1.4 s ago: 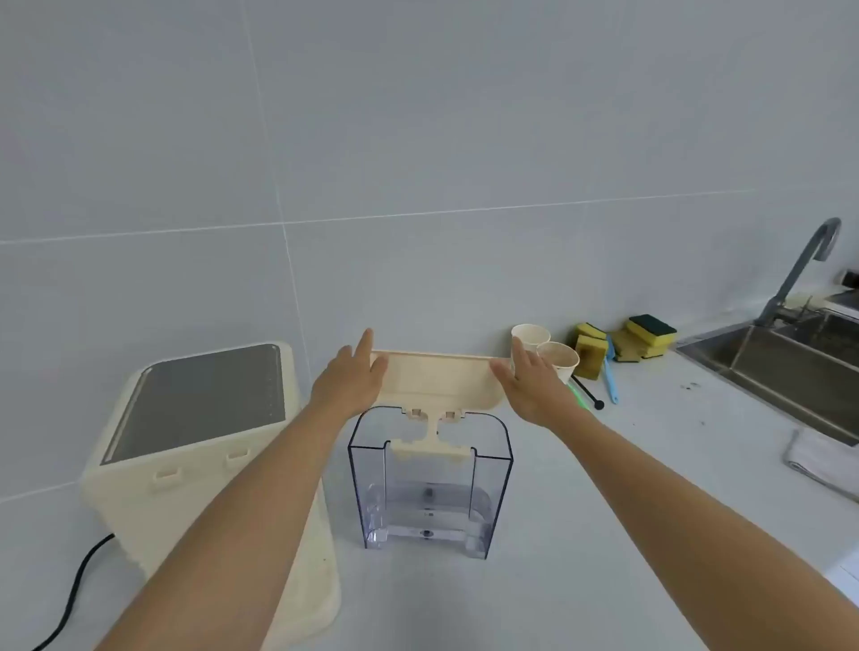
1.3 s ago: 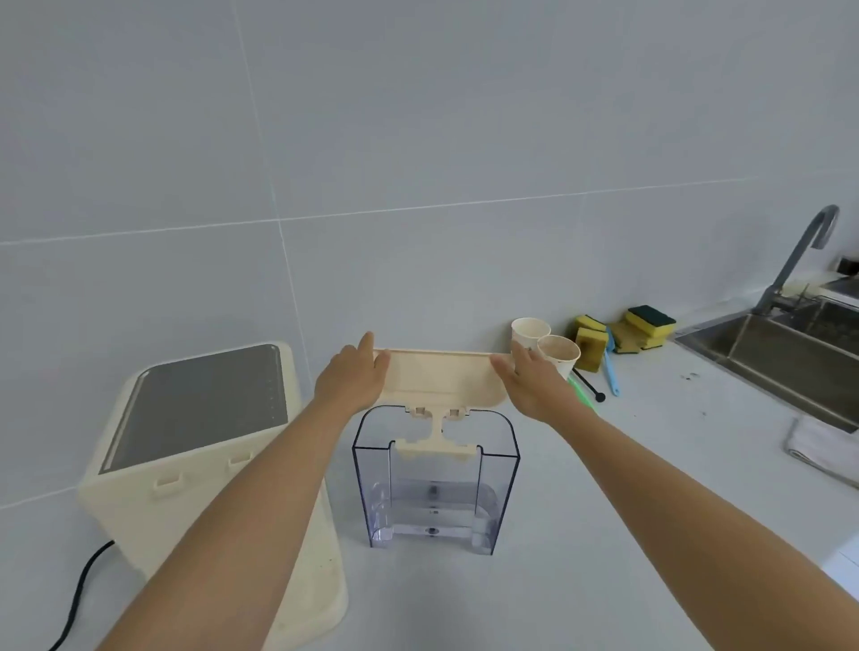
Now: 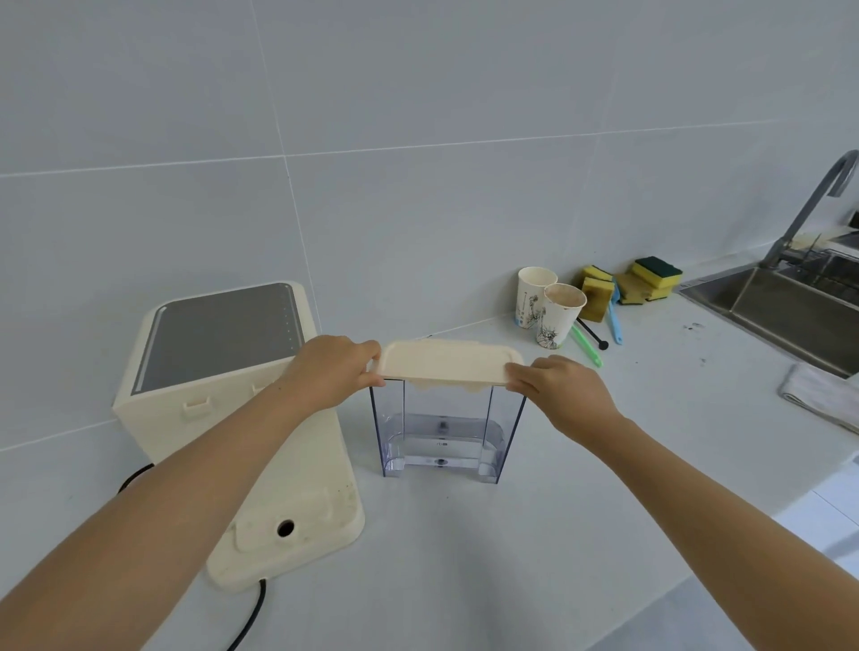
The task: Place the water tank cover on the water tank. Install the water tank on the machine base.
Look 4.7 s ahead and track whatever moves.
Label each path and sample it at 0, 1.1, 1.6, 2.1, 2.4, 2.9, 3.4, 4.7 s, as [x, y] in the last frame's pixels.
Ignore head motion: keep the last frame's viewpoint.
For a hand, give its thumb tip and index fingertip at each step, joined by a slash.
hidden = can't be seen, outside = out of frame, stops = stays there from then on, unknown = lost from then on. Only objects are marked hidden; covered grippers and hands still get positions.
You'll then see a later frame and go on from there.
cream water tank cover: [447, 362] [449, 363] [470, 381] [480, 381] [471, 378] [467, 387] [471, 401] [430, 385]
clear plastic water tank: [446, 430] [450, 431] [471, 471] [475, 477] [471, 507] [468, 465] [469, 475] [434, 465]
left hand: [385, 373]/[373, 352] [415, 364]/[373, 372] [442, 343]/[448, 344] [497, 367]/[476, 328] [522, 445]/[504, 405] [461, 457]/[479, 432] [432, 428]/[439, 377] [391, 479]/[360, 419]
right hand: [513, 398]/[524, 394] [484, 358]/[489, 364] [472, 402]/[501, 420] [506, 330]/[522, 320] [435, 340]/[434, 325] [464, 344]/[474, 346] [509, 378]/[520, 380] [475, 474]/[481, 409]

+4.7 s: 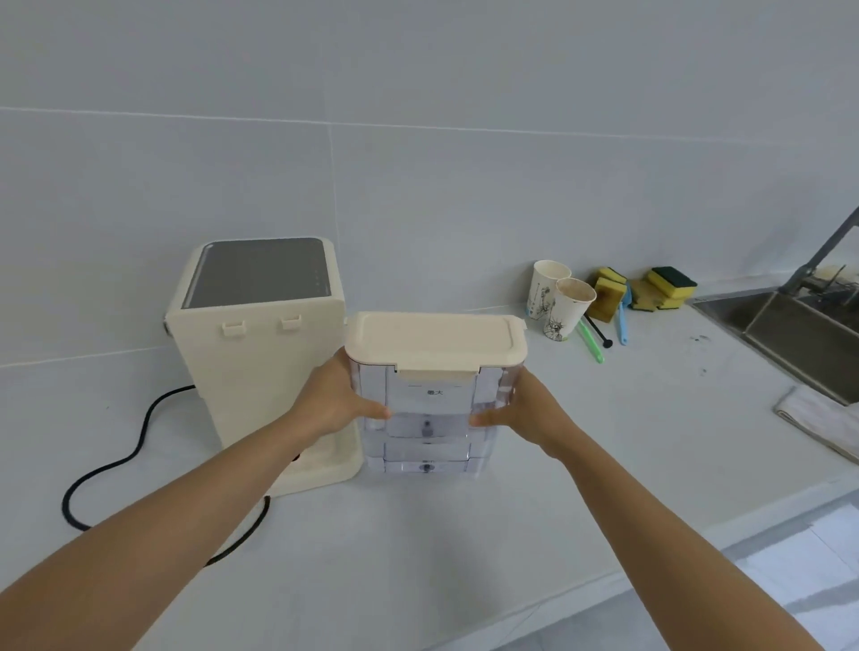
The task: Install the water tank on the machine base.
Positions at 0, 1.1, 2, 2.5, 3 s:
cream water tank cover: [436, 340] [259, 284] [267, 325] stops
clear plastic water tank: [431, 419] [269, 375] [275, 405] stops
left hand: [392, 413]/[371, 361] [217, 378]/[193, 335] [229, 411]/[213, 369] [226, 409]/[207, 374] [230, 408]/[202, 375]
right hand: [466, 421]/[480, 370] [307, 369]/[322, 328] [310, 396]/[328, 350] stops

